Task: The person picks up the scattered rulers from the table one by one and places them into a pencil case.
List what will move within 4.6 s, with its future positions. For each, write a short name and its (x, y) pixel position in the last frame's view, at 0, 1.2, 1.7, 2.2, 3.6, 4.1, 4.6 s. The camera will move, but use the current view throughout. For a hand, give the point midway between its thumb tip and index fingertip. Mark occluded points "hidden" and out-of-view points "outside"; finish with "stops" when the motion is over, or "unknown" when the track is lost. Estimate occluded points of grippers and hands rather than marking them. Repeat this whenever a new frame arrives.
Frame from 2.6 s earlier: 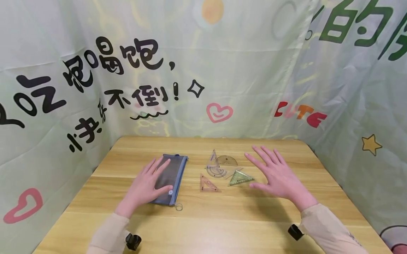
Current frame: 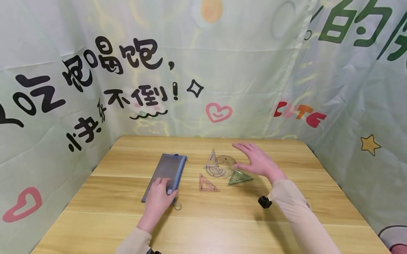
left hand: (177, 187) (161, 190) (159, 188) (158, 185) (160, 178) stops
right hand: (237, 156) (240, 164) (240, 167) (240, 170) (241, 177) stops

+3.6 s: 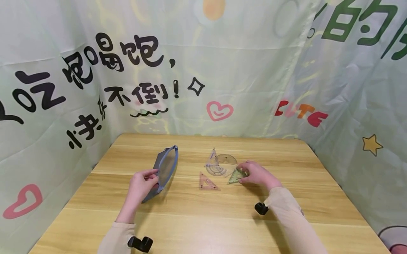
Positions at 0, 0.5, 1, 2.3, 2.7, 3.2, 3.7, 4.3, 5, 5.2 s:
blue mesh zipper pencil case: (163, 172) (164, 172) (165, 172) (167, 172) (167, 173) (168, 172) (168, 173) (169, 174) stops
green triangle ruler: (238, 176) (239, 176) (238, 176) (237, 175) (237, 176) (238, 177) (235, 174) (232, 170) (223, 166) (221, 164)
left hand: (160, 176) (161, 176) (162, 176) (164, 177) (164, 177) (164, 177) (165, 178) (166, 179) (168, 179) (170, 179)
right hand: (241, 176) (241, 176) (242, 176) (245, 178) (247, 178) (246, 176) (244, 169) (240, 164) (232, 164) (229, 161)

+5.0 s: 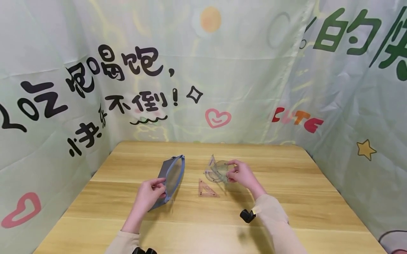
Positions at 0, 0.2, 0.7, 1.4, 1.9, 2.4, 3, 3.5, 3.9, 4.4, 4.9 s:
green triangle ruler: (222, 171) (219, 170) (211, 166) (201, 163) (194, 164) (185, 167) (180, 171) (175, 178) stops
right hand: (230, 169) (228, 167) (220, 163) (208, 158) (201, 161) (196, 162) (193, 163) (191, 164) (195, 164) (197, 165) (201, 169)

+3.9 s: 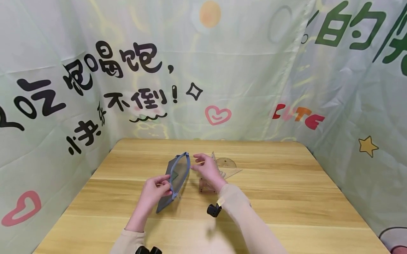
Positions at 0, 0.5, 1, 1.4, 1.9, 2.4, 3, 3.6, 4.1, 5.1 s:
right hand: (195, 162) (197, 163) (201, 167) (204, 169) (206, 177) (208, 180) (208, 186) (209, 187) stops

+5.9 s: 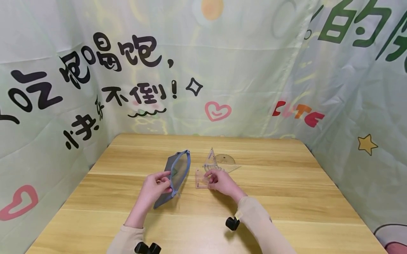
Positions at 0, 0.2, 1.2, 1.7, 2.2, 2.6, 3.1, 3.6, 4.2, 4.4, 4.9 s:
pink triangle ruler: (202, 181) (202, 181) (201, 179) (201, 175) (201, 167) (200, 164) (197, 164) (192, 164) (186, 165) (184, 166) (181, 168)
right hand: (209, 183) (209, 182) (208, 180) (208, 175) (209, 169) (206, 166) (204, 165) (199, 164) (194, 164) (192, 164) (189, 165)

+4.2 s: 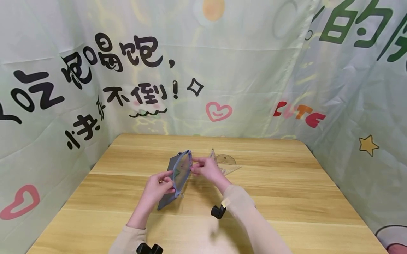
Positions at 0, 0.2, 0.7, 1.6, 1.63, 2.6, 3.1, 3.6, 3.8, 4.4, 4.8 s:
right hand: (195, 165) (193, 164) (190, 165) (188, 165) (188, 165) (191, 163) (193, 163) (197, 162) (199, 162) (205, 159) (211, 158)

